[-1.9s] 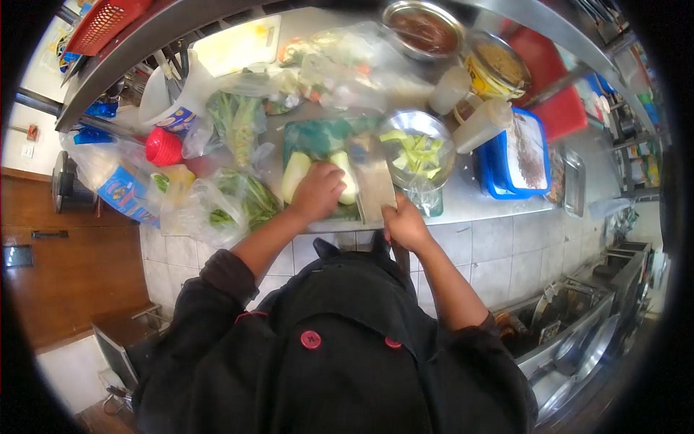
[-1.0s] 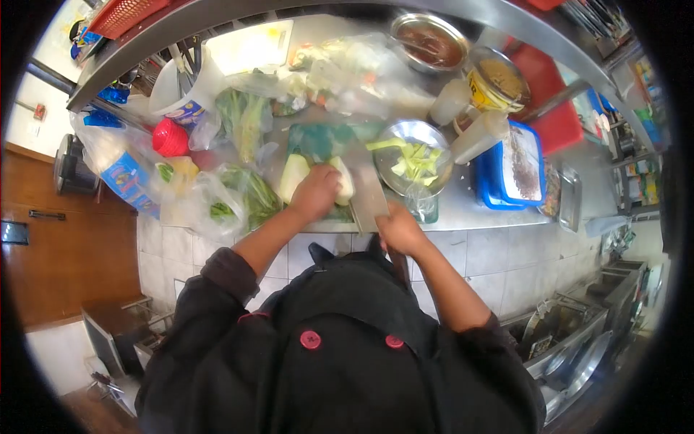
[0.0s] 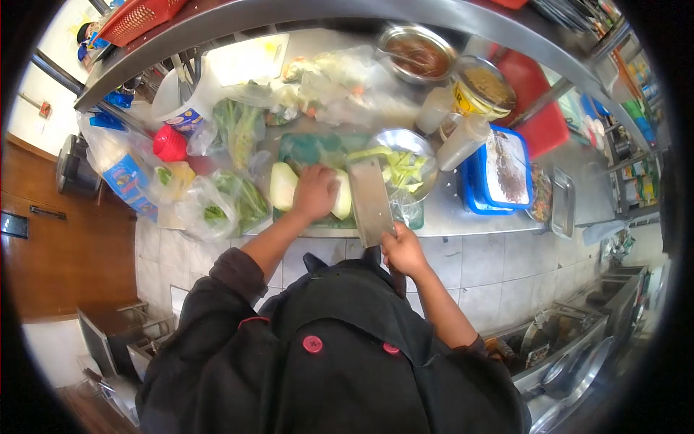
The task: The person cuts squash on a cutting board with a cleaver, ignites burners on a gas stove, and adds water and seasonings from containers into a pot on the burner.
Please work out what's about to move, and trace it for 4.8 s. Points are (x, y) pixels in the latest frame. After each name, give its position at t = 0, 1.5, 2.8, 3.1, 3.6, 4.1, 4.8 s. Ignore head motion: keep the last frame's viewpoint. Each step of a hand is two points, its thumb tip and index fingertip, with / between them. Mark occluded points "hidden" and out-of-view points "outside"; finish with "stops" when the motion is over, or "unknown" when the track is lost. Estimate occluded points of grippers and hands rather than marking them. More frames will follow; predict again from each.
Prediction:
steel cleaver: (371, 202) (361, 216) (412, 207) (352, 202) (345, 199) stops
left hand: (336, 182)/(333, 171) (339, 183)/(328, 167) (339, 171)/(334, 150) (325, 191)/(315, 190) (330, 187)/(321, 189) stops
right hand: (383, 232)/(382, 229) (376, 240)/(376, 238) (426, 242)/(426, 240) (375, 234)/(379, 231) (366, 232)/(369, 228) (360, 232)/(366, 225) (355, 216)/(360, 210)

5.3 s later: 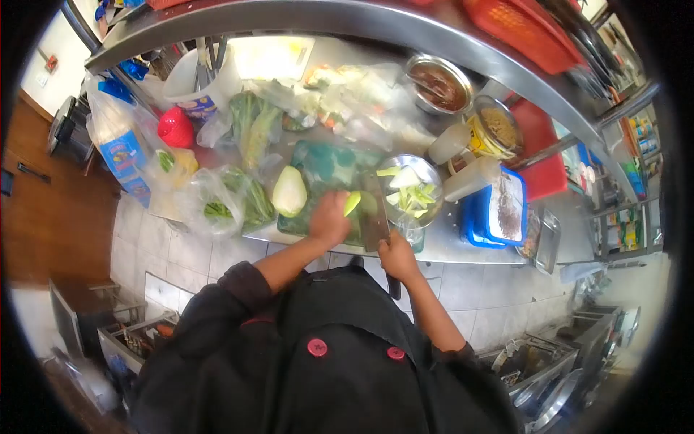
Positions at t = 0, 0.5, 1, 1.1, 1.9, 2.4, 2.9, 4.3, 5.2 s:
steel cleaver: (374, 214) (370, 221) (358, 217) (355, 208) (359, 227) (355, 208) (359, 228) (348, 224) (401, 203)
pale green squash half: (350, 203) (370, 208) stops
green squash wedge: hidden (344, 209) (342, 212) (342, 211) (342, 214) (342, 213) (342, 216) (336, 220) (310, 213)
bunch of squash slices: hidden hidden hidden hidden hidden hidden hidden (356, 216) (405, 198)
left hand: (347, 215)/(343, 193) (335, 223)/(339, 205) (334, 223)/(337, 205) (334, 222)/(339, 205) (334, 222)/(339, 207) (334, 222)/(341, 206) (335, 222)/(339, 207) (332, 225)/(334, 212) (358, 218)/(360, 203)
right hand: (382, 237)/(385, 237) (389, 251)/(392, 250) (376, 245)/(376, 240) (375, 239)/(375, 234) (377, 262)/(380, 253) (376, 243)/(377, 238) (376, 261)/(377, 257) (366, 259)/(369, 255) (409, 241)/(412, 227)

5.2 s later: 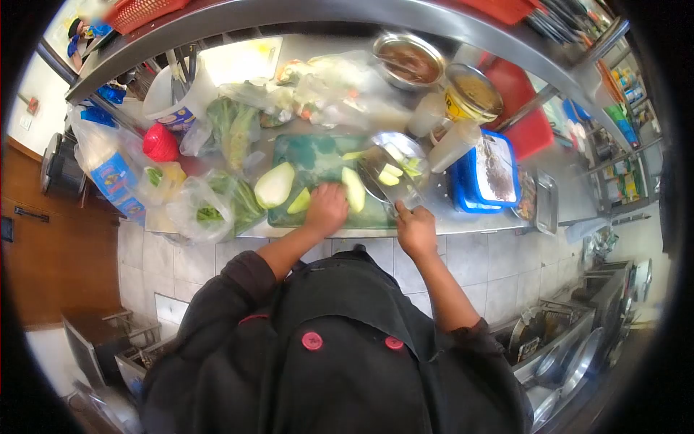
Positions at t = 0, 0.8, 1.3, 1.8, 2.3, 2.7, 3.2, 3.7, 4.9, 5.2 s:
bunch of squash slices: (389, 175) (366, 164) (381, 172) (390, 172) (392, 149) (385, 129) (365, 101) hidden hidden hidden
clear plastic bag of mixed vegetable pieces: (332, 89) (332, 89) (332, 89) (332, 89) (332, 89) (329, 105) hidden hidden (308, 91) (310, 89)
left hand: (345, 201)/(344, 186) (330, 183)/(324, 170) (365, 170)/(366, 162) (360, 167)/(362, 153) (394, 154)/(394, 135) (315, 66)/(316, 53) unknown
right hand: (400, 216)/(400, 201) (378, 172)/(380, 160) (387, 172)/(383, 164) (395, 154)/(389, 154) (399, 128)/(377, 132) (403, 102)/(381, 106) (365, 75)/(361, 74) (293, 36)/(290, 45) (291, 28)/(290, 28) (290, 27)/(291, 26)

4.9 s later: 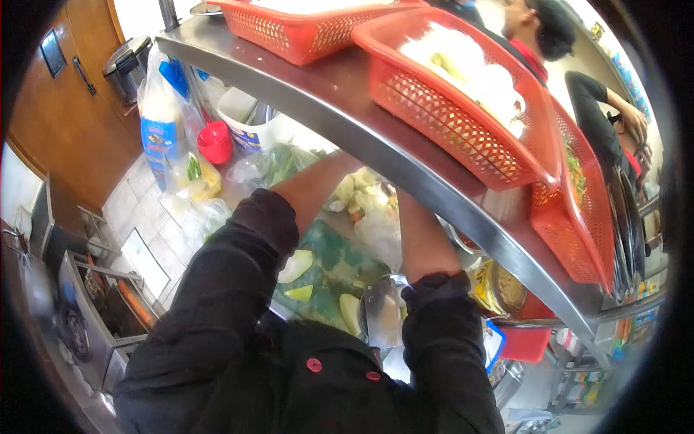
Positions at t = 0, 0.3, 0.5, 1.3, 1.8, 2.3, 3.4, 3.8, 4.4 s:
steel cleaver: (383, 311) (383, 311) (383, 311) (384, 315) (339, 319) (328, 318) (323, 311) (322, 317) (346, 319)
green squash wedge: (300, 293) (300, 293) (300, 293) (304, 294) (318, 292) (322, 293) (319, 293) (313, 298) (321, 304)
clear plastic bag of mixed vegetable pieces: (371, 206) (374, 205) (373, 201) (399, 211) stops
right hand: (395, 134)/(394, 132) (395, 132)/(396, 131) (404, 177)/(406, 174) (378, 350)/(391, 343) (342, 351)/(347, 348) (335, 352)/(339, 351) (326, 345)/(330, 340) (329, 359)/(333, 354) (347, 353)/(352, 348)

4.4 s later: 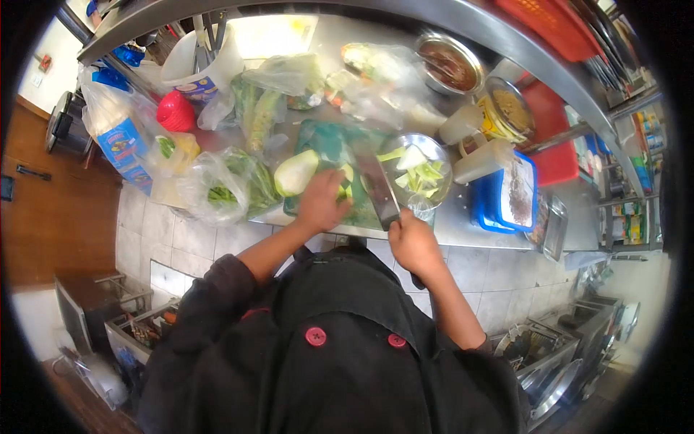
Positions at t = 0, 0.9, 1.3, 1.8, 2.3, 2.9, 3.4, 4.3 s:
steel cleaver: (376, 188) (413, 208) (388, 222) (386, 218) (383, 219) (423, 186) (420, 165) (425, 168)
pale green squash half: (374, 195) (368, 200) (359, 205) (361, 205) (360, 206) (355, 214) stops
green squash wedge: (345, 191) (334, 176) (334, 176) (334, 176) (334, 176) (340, 175) (333, 177) (338, 165)
left hand: (345, 192)/(342, 174) (361, 207)/(362, 188) (349, 224)/(356, 203) (355, 221)/(358, 201) (354, 222)/(358, 201) (343, 182)/(338, 163) (333, 165)/(331, 161) (332, 141)/(351, 147)
right hand: (395, 223)/(398, 218) (426, 247)/(429, 245) (405, 253)/(409, 253) (405, 251)/(407, 249) (404, 253)/(408, 251) (433, 231)/(438, 218) (424, 207)/(432, 190) (371, 196)/(365, 190)

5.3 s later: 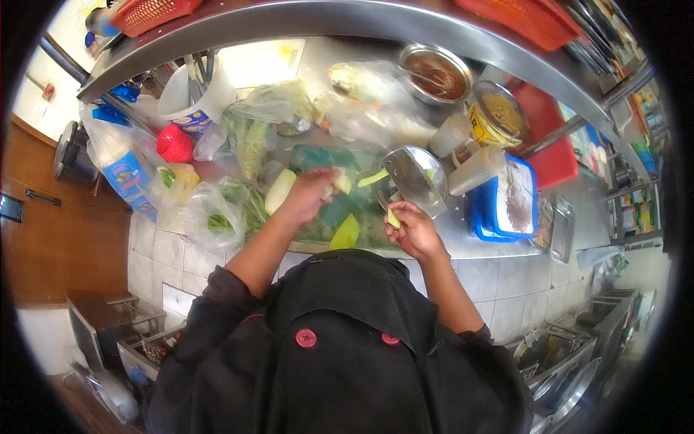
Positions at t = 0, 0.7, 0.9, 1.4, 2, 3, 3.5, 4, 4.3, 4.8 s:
steel cleaver: (414, 184) (414, 185) (415, 186) (387, 189) (391, 189) (424, 198) (411, 203) (384, 206) (384, 200) (392, 192)
green squash wedge: (337, 184) (343, 186) (353, 188) hidden hidden hidden hidden hidden hidden hidden
left hand: (334, 171)/(337, 172) (343, 178)/(345, 173) (354, 180)/(357, 172) (384, 178)/(387, 171) (384, 177)/(387, 175) (336, 181)/(332, 177) (345, 192)/(352, 174) (353, 178)/(354, 174) (360, 169)/(363, 162) (383, 176)/(385, 169)
right hand: (396, 208)/(390, 205) (427, 234)/(433, 226) (430, 233)/(436, 228) (405, 248)/(415, 253) (403, 244)/(411, 255) (427, 238)/(424, 255) (419, 244)/(416, 257) (407, 251)/(412, 262) (406, 252)/(417, 256) (404, 246)/(414, 253)

